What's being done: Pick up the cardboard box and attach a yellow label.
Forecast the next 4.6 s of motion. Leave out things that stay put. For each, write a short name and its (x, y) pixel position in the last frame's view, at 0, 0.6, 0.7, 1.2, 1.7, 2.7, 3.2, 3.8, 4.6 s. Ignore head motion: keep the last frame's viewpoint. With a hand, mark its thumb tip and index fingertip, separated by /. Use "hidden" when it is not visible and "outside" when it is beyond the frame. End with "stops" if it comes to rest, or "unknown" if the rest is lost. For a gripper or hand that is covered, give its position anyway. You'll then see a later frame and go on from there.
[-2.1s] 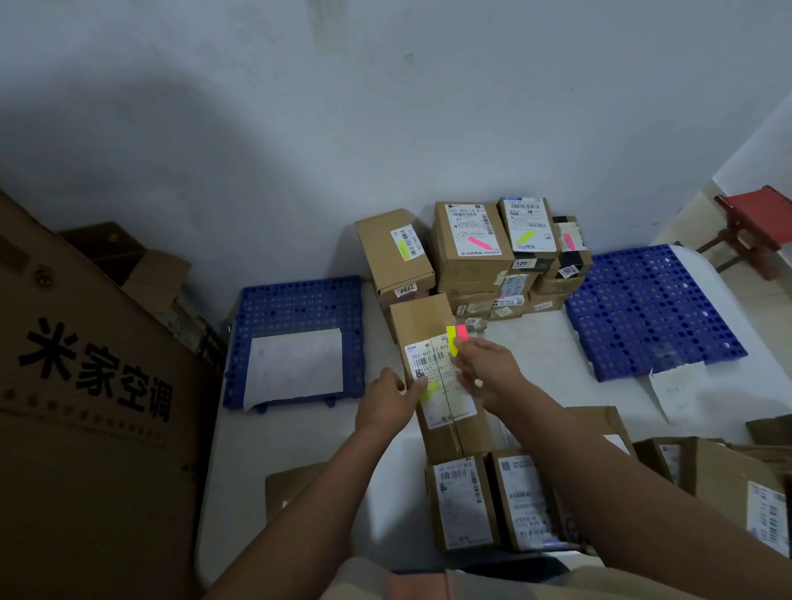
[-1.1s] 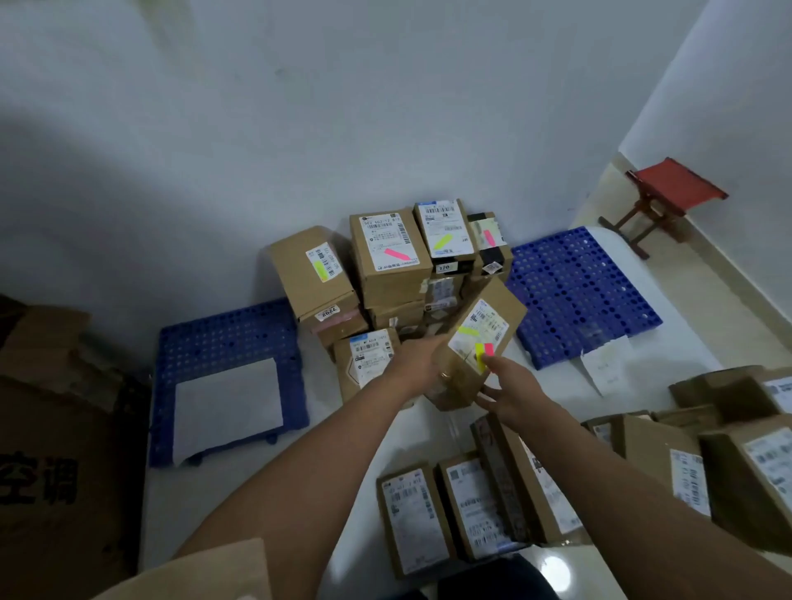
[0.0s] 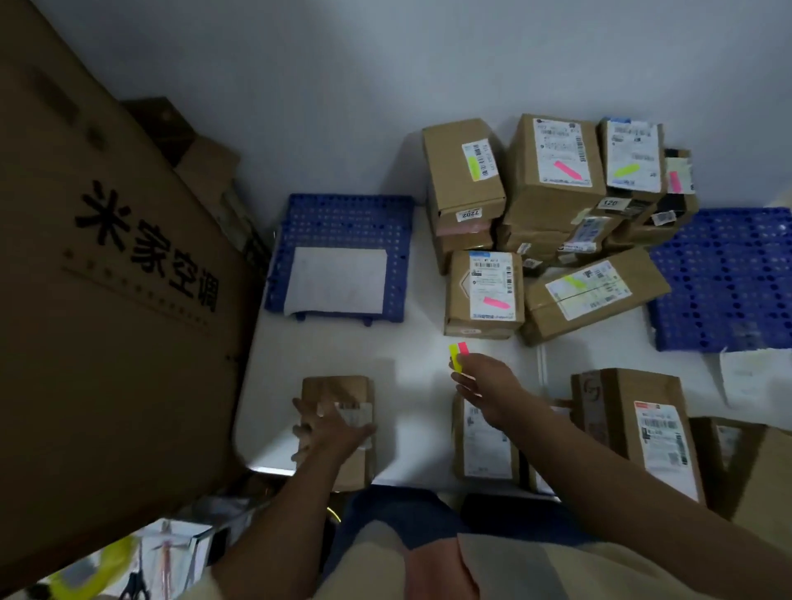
pad of yellow and pink sticky labels: (459, 355) (437, 369) (431, 372) (447, 354) (447, 354) (450, 349) (453, 348) (466, 354) (415, 377)
flat cardboard box with yellow-cornered shipping label: (338, 429) (382, 376) (394, 373) (404, 357) stops
yellow sticky label: hidden hidden hidden hidden hidden hidden hidden (409, 322) (401, 376)
left hand: (378, 425)/(319, 386) (351, 389)/(330, 379) (359, 390)/(352, 382) (365, 375)/(362, 370) (423, 359)/(426, 362) (441, 356)/(440, 361) (440, 347)/(440, 362) (399, 330)/(404, 339) (398, 374)/(397, 381)
right hand: (455, 357)/(452, 360) (438, 373)/(435, 377) (428, 371)/(426, 381) (445, 354)/(438, 358) (447, 357)/(442, 353) (452, 350)/(447, 355) (451, 350)/(445, 349) (465, 354)/(460, 351) (413, 378)/(411, 376)

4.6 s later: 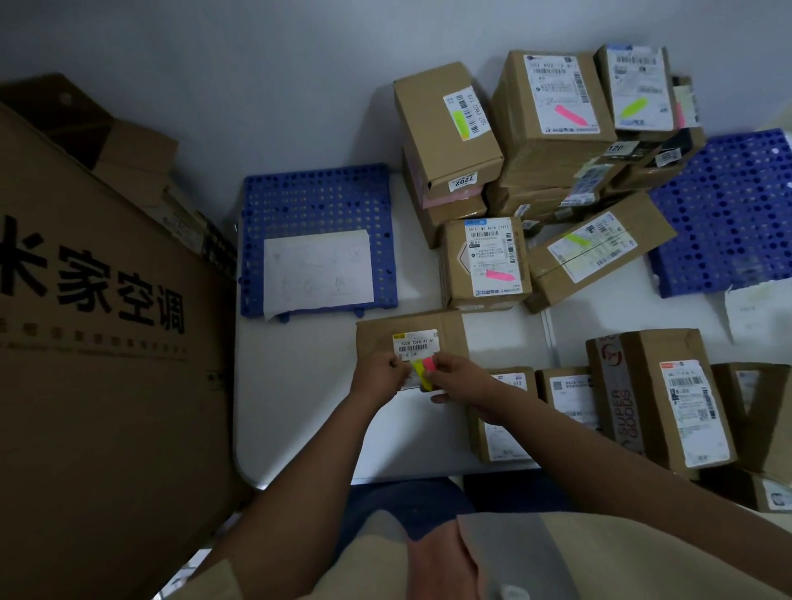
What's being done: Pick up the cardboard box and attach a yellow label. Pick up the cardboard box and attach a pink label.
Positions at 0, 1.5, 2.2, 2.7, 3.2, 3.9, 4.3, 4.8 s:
pad of yellow and pink sticky labels: (424, 370) (555, 353) (557, 257) (570, 243) (519, 282) (524, 268) stops
small cardboard box with white shipping label: (504, 421) (512, 376) (516, 253) (511, 248) (521, 234) stops
left hand: (405, 368)/(404, 376) (497, 386)/(494, 382) (487, 287)/(474, 245) (477, 266)/(454, 247) (516, 279)/(520, 281) (521, 268)/(526, 270) stops
right hand: (423, 372)/(420, 369) (554, 352)/(543, 356) (553, 262)/(541, 256) (568, 244)/(559, 241) (527, 281)/(527, 275) (536, 269)/(533, 276) (539, 266)/(532, 275) (552, 259)/(546, 259)

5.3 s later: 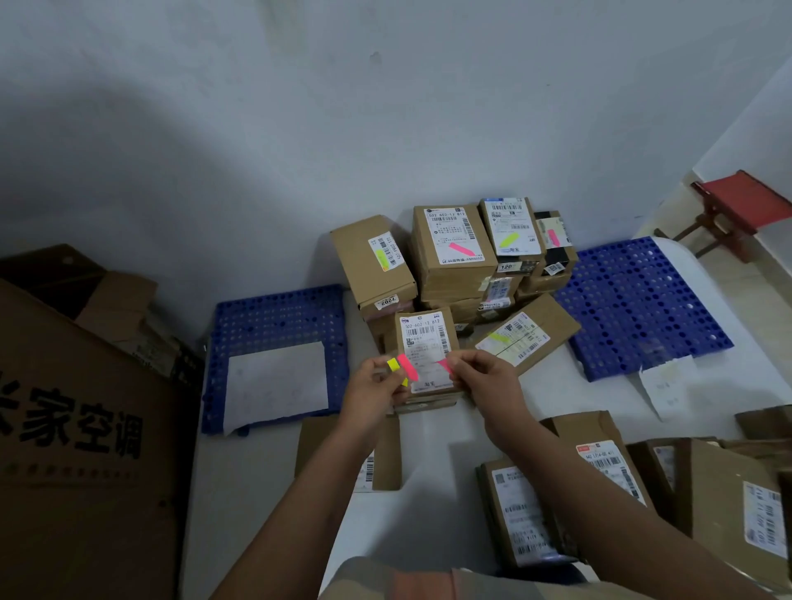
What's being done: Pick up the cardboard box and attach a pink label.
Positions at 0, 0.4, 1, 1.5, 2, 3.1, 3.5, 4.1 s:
pad of yellow and pink sticky labels: (403, 369) (426, 361) (420, 361) (422, 361) (370, 358) (402, 353) (418, 353) (421, 363)
pink sticky label: (444, 365) (435, 358) hidden hidden (430, 357) hidden hidden hidden
left hand: (403, 368)/(399, 359) (423, 350)/(428, 354) (421, 355)/(425, 368) (426, 358)/(422, 367) (375, 356)/(378, 370) (405, 353)/(410, 356) (420, 360)/(411, 325) (426, 360)/(423, 350)
right hand: (450, 361)/(446, 361) (436, 354)/(437, 350) (434, 359)/(429, 361) (437, 361)/(433, 366) (440, 355)/(439, 360) (412, 362)/(412, 363) (435, 367)/(431, 371) (433, 370)/(434, 378)

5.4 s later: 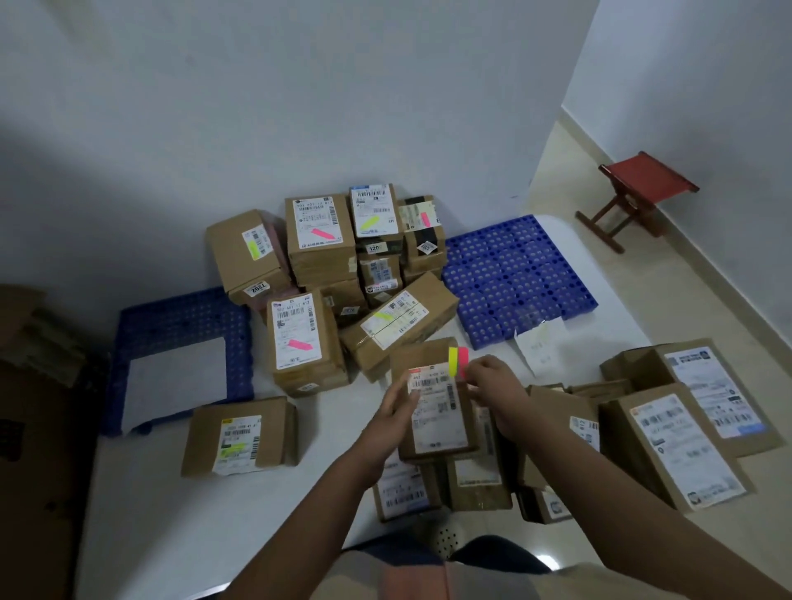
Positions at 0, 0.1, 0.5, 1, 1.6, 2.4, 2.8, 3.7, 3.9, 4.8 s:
pad of yellow and pink sticky labels: (458, 360) (451, 340) (446, 322) (462, 306) (449, 323) (416, 309) (407, 312) (372, 311) (360, 311) (367, 300)
cardboard box with red-printed tape: (433, 401) (443, 397) (408, 361) (380, 314) (384, 314) (381, 316) (377, 328) stops
left hand: (420, 390)/(408, 369) (428, 389)/(406, 361) (389, 362)/(372, 344) (374, 356)/(344, 317) (374, 346)/(353, 319) (386, 348)/(364, 324) (394, 309)/(391, 304) (377, 316)/(380, 315) (365, 312)/(357, 293) (364, 297)/(370, 300)
right hand: (462, 370)/(458, 373) (456, 354)/(452, 358) (447, 338)/(452, 337) (453, 315)/(438, 312) (445, 336)/(436, 333) (418, 319)/(416, 320) (411, 319)/(409, 325) (391, 316)/(390, 320) (391, 317)/(394, 320) (389, 313)/(388, 310)

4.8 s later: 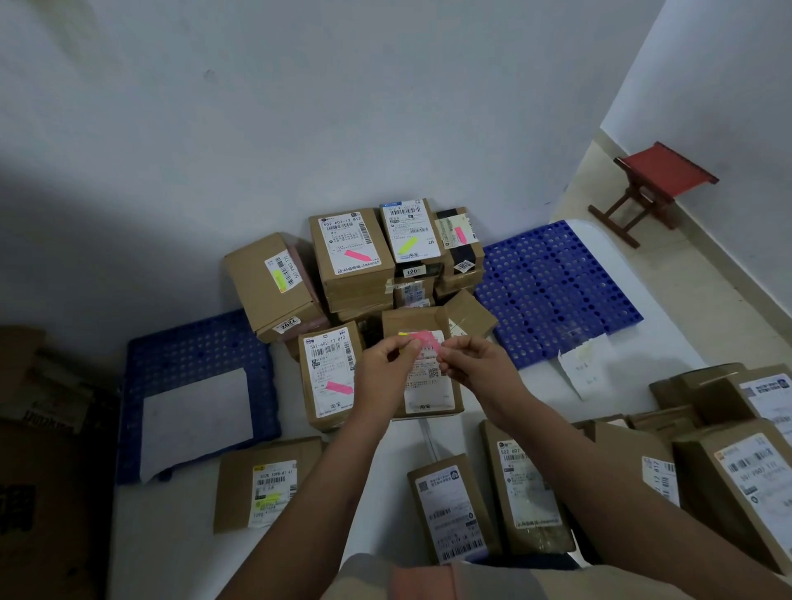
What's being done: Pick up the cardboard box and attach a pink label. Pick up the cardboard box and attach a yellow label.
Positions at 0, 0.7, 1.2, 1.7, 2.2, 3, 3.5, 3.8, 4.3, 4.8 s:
pad of yellow and pink sticky labels: (417, 340) (375, 347) (391, 355) (415, 365) (420, 361) (421, 368) (455, 427) (473, 498) (464, 501) (456, 484)
small cardboard box with green side: (452, 511) (452, 511) (452, 511) (452, 511) (452, 511) (452, 511) (452, 511) (451, 512) (412, 497) (416, 495)
pink sticky label: (433, 344) (430, 390) stops
left hand: (415, 338)/(420, 340) (369, 348)/(380, 349) (389, 355)/(399, 359) (415, 367)/(422, 360) (420, 375)/(417, 358) (421, 384)/(423, 369) (422, 432)/(423, 424) (420, 524)/(405, 509) (370, 527)/(346, 536) (381, 498)/(348, 503)
right hand: (443, 354)/(442, 351) (432, 385)/(440, 384) (423, 358)/(423, 364) (428, 366)/(427, 370) (439, 370)/(433, 369) (433, 374)/(431, 378) (461, 424)/(454, 433) (471, 484)/(472, 500) (462, 483)/(466, 500) (452, 471)/(457, 478)

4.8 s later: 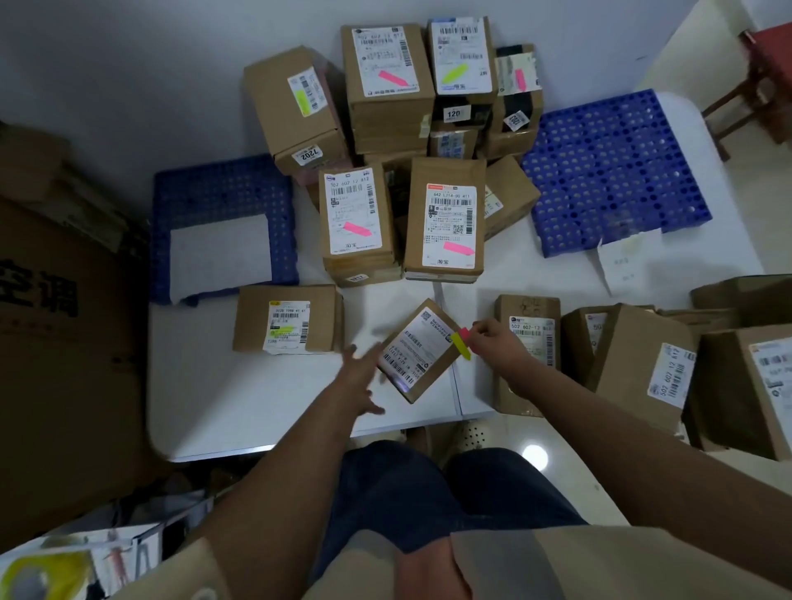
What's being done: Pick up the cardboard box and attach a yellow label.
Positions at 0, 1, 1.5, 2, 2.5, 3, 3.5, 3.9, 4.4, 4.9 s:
pad of yellow and pink sticky labels: (462, 341) (439, 340) (435, 362) (490, 364) (566, 293) (544, 255) (432, 222) (433, 207) (453, 190) (456, 191)
small cardboard box with green side: (421, 350) (402, 336) (417, 364) (452, 359) (485, 273) (462, 243) (363, 188) (359, 168) stops
left hand: (387, 344)/(356, 349) (375, 347)/(355, 312) (400, 355)/(388, 329) (446, 366)/(441, 306) (459, 291)/(438, 236) (433, 260)/(409, 207) (333, 193)/(315, 179) (358, 157)/(366, 155) (445, 205)/(442, 213) (444, 196)/(441, 211)
right hand: (459, 329)/(463, 338) (438, 325)/(445, 335) (432, 347)/(439, 356) (492, 351)/(487, 362) (571, 287)/(553, 282) (541, 250)/(529, 250) (431, 218)/(425, 210) (436, 206)/(432, 206) (451, 189)/(440, 189) (455, 189)/(446, 187)

